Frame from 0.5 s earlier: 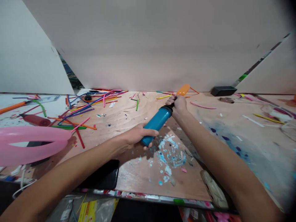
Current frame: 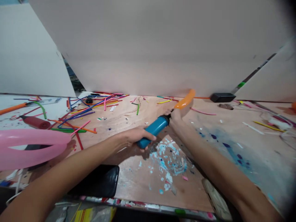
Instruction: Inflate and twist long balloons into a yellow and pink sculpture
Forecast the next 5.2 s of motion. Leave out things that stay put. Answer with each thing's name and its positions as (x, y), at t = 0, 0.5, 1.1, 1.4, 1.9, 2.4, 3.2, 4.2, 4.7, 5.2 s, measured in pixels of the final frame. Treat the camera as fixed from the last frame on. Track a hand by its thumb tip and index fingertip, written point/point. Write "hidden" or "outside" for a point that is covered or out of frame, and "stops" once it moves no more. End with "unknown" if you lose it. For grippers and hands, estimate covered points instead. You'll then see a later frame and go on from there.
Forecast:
blue hand pump: (157, 128) (153, 132) (153, 139) (157, 134) (151, 133) (153, 141) (149, 143) (151, 133) (153, 137) (120, 115)
long orange balloon: (190, 97) (199, 98) (215, 94) (217, 86) (222, 85) (241, 74) (289, 37) (253, 56) (248, 72) (251, 28)
left hand: (157, 142)/(155, 136) (152, 151)/(151, 142) (156, 158)/(150, 153) (162, 153)/(157, 153) (155, 147)/(152, 145) (158, 164)/(152, 151) (147, 166)/(144, 152) (156, 151)/(151, 142) (157, 157)/(153, 147) (122, 121)/(117, 118)
right hand: (170, 103)/(174, 108) (177, 101)/(181, 105) (184, 101)/(188, 102) (174, 99)/(179, 102) (167, 104)/(169, 105) (193, 90)/(195, 93) (203, 84)/(205, 88) (166, 101)/(171, 102) (183, 97)/(187, 98) (189, 99)/(191, 102)

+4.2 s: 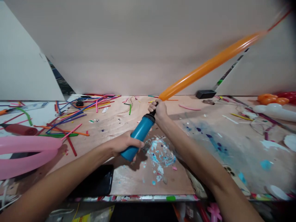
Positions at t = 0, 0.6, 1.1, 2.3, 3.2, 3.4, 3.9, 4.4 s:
blue hand pump: (142, 130) (145, 134) (112, 115) (132, 126) stops
long orange balloon: (220, 59) (219, 72) (219, 35) (228, 50) (206, 81) (195, 86) (182, 89) (180, 103)
left hand: (146, 146)/(143, 138) (148, 152)/(145, 143) (115, 121)/(110, 119) (128, 138)/(127, 128) stops
right hand: (155, 99)/(159, 100) (170, 95)/(173, 96) (175, 97)/(178, 99) (169, 93)/(168, 92) (168, 93)/(166, 92) (168, 93)/(165, 92) (167, 95)/(164, 94) (164, 96)/(163, 96)

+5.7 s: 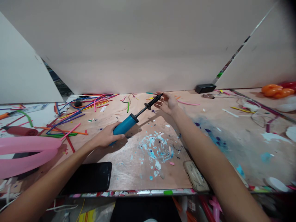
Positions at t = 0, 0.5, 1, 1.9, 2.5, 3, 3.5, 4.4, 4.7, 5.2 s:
blue hand pump: (128, 124) (128, 124) (128, 124) (141, 141) (130, 135) (141, 121) (153, 129) (148, 132) (148, 130) (146, 126)
long orange balloon: (178, 99) (178, 98) (175, 100) (168, 90) (165, 82) (177, 71) (205, 54) (187, 62) (195, 46) hidden
left hand: (125, 135)/(125, 126) (125, 135)/(125, 126) (126, 135)/(124, 128) (143, 150)/(140, 147) (130, 145)/(132, 137) (141, 135)/(138, 122) (170, 73)/(163, 63) (168, 59)/(163, 71) (164, 59)/(159, 70) (164, 68)/(165, 71)
right hand: (163, 93)/(158, 93) (163, 92)/(158, 91) (162, 93)/(159, 94) (164, 89)/(167, 93) (161, 82)/(153, 85) (173, 70)/(169, 74) (192, 55)/(167, 60) (176, 67)/(154, 86) (172, 74)/(175, 72) (175, 70)/(194, 74)

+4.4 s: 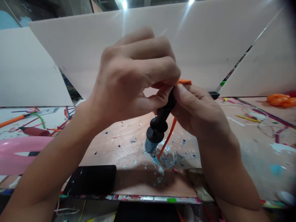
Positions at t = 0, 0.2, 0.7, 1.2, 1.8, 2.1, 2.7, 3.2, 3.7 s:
blue hand pump: (154, 135) (154, 133) (153, 130) (151, 132) (150, 131) (149, 130) (154, 127) (159, 127) (155, 124)
long orange balloon: (185, 82) (190, 71) (209, 57) (204, 60) (219, 76) (207, 63) (163, 78) (162, 92) (170, 119)
left hand: (171, 80)/(166, 87) (168, 79)/(163, 85) (167, 85)/(169, 87) (159, 87)/(164, 87) (154, 99)/(159, 97) (151, 98)/(153, 99) (167, 98)/(166, 104) (168, 137)/(163, 135) (154, 137)/(151, 137)
right hand: (177, 85)/(160, 98) (174, 89)/(176, 88) (176, 86)/(191, 91) (172, 95)/(180, 100) (165, 99)/(177, 105) (169, 98)/(171, 102) (169, 76)/(158, 85) (180, 72)/(171, 86) (185, 82)/(182, 86)

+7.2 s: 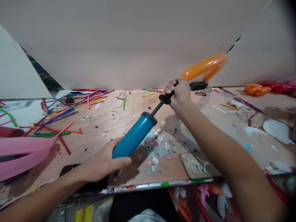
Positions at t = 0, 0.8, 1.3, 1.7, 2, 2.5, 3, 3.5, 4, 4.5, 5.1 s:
blue hand pump: (138, 133) (131, 158) (126, 156) (133, 120) (134, 117) (154, 70) (155, 94) (149, 88) (143, 101) (111, 94) (129, 101)
long orange balloon: (213, 62) (202, 76) (256, 29) outside (221, 11) (257, 27) (255, 27) (240, 38) (227, 63) (227, 33) (136, 30)
left hand: (134, 162)/(131, 152) (132, 183)/(129, 167) (132, 186)/(134, 170) (135, 168)/(142, 154) (139, 166)/(138, 158) (148, 130)/(144, 124) (157, 128)/(151, 124) (159, 123)/(153, 120) (153, 130)/(150, 125) (119, 106)/(113, 106) (138, 108)/(147, 97)
right hand: (172, 80)/(176, 82) (166, 80)/(163, 91) (189, 48)/(173, 79) outside/(216, 41) (182, 34)/(170, 62) (193, 49)/(185, 64) (185, 65)/(185, 70) (173, 70)/(173, 77) (174, 78)/(171, 82) (180, 74)/(175, 85) (146, 103)/(145, 107)

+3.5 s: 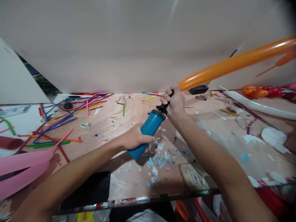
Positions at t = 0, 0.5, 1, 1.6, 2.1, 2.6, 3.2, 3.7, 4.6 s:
blue hand pump: (151, 127) (145, 133) (111, 112) (130, 125) stops
long orange balloon: (245, 60) (230, 82) (232, 49) (137, 41) (87, 50) (82, 49) (69, 72) (69, 75) (49, 87)
left hand: (159, 141)/(153, 135) (153, 146)/(150, 139) (119, 116)/(113, 115) (138, 118)/(147, 107) (137, 123)/(135, 120) (139, 122)/(140, 126) (139, 122)/(139, 126) (138, 122)/(137, 125) (129, 119)/(131, 107)
right hand: (175, 83)/(174, 90) (175, 89)/(172, 95) (182, 84)/(176, 95) (146, 112)/(146, 116) (141, 122)/(141, 124) (140, 121)/(142, 124) (139, 122)/(141, 126) (140, 122)/(140, 122) (140, 118)/(145, 123)

